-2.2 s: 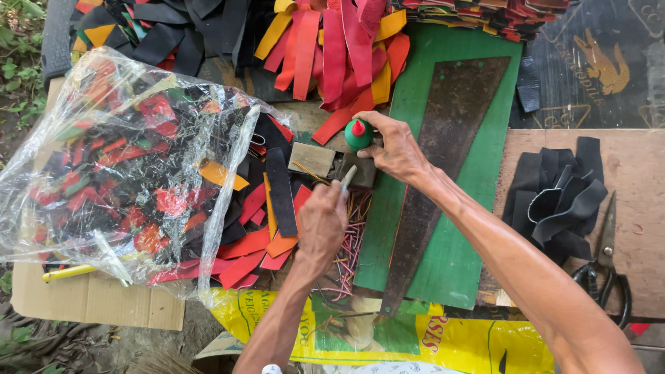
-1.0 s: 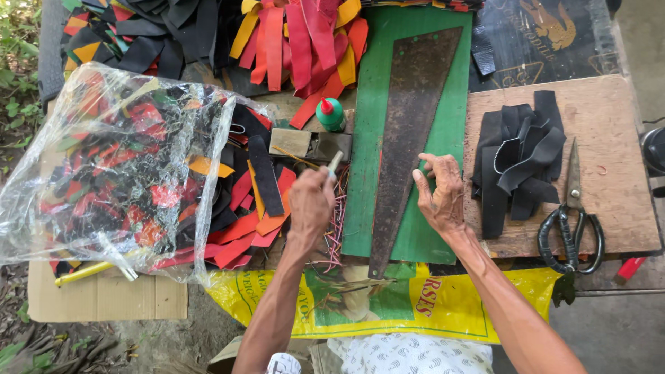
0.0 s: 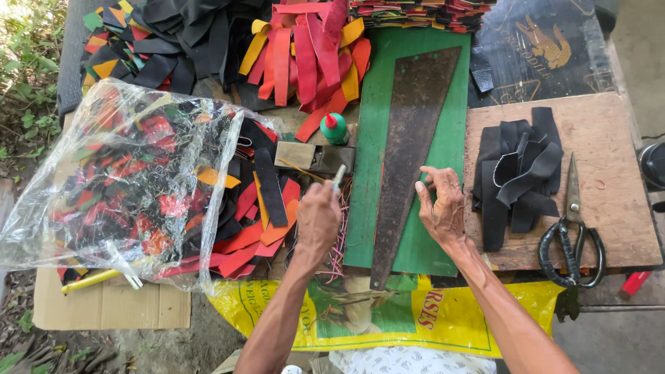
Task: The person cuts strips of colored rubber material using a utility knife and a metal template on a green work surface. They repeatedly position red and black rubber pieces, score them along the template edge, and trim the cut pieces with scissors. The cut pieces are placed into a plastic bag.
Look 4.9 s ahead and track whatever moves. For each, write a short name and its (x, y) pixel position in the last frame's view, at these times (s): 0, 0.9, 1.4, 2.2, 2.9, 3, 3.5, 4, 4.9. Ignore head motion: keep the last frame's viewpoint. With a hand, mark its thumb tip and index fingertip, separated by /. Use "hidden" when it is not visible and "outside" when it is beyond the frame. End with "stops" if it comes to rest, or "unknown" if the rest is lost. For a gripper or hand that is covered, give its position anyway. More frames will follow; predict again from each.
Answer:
light blue utility knife: (337, 184) (337, 202) (324, 190) (326, 195) (329, 178) (326, 176) (303, 202) (307, 315) (279, 303)
left hand: (331, 186)/(327, 184) (333, 181)/(340, 195) (328, 177)/(338, 187) (327, 179)/(337, 190) (326, 180)/(324, 177) (327, 182)/(324, 180) (299, 188)/(311, 206) (298, 295)/(312, 301) (285, 304)/(292, 305)
right hand: (421, 183)/(424, 167) (420, 183)/(423, 168) (422, 181)/(425, 166) (422, 179)/(426, 165) (421, 181)/(425, 166) (420, 181)/(424, 166) (420, 182)/(424, 168) (420, 182)/(423, 167) (406, 199)/(409, 178)

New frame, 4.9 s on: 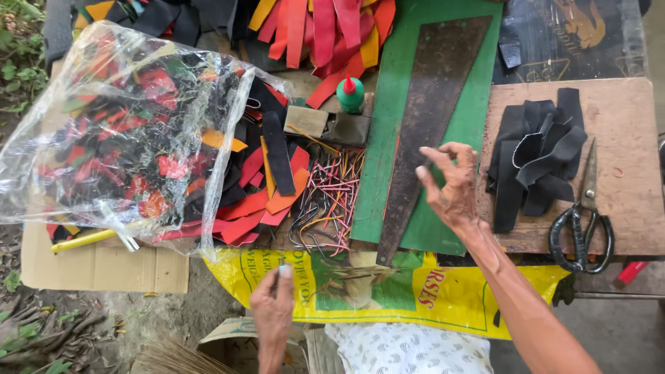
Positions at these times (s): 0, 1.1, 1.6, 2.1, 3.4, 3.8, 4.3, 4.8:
light blue utility knife: (283, 272) (364, 252) (364, 251) (349, 257) (397, 153) (398, 155) (394, 174) (390, 197)
left hand: (289, 273)/(295, 275) (383, 244)/(384, 249) (384, 243)/(384, 249) (368, 250)/(365, 251) (398, 157)/(400, 153) (398, 161)/(400, 157) (394, 182)/(394, 178) (389, 204)/(390, 198)
right hand: (420, 173)/(425, 151) (398, 190)/(407, 147) (399, 190)/(406, 148) (398, 200)/(406, 146) (409, 195)/(408, 141) (408, 197)/(408, 144) (404, 198)/(406, 145) (403, 201)/(405, 146)

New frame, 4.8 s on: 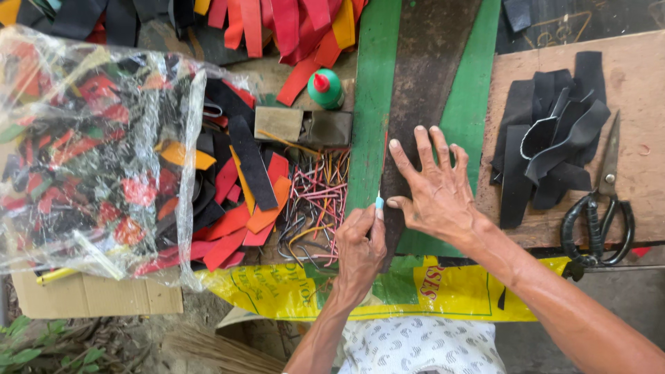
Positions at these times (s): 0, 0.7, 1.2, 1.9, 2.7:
light blue utility knife: (379, 205) (378, 211) (378, 212) (379, 220) (378, 211)
left hand: (378, 213)/(379, 205) (376, 220)/(379, 209) (377, 222)/(378, 211) (376, 234)/(378, 223) (377, 219)/(376, 209)

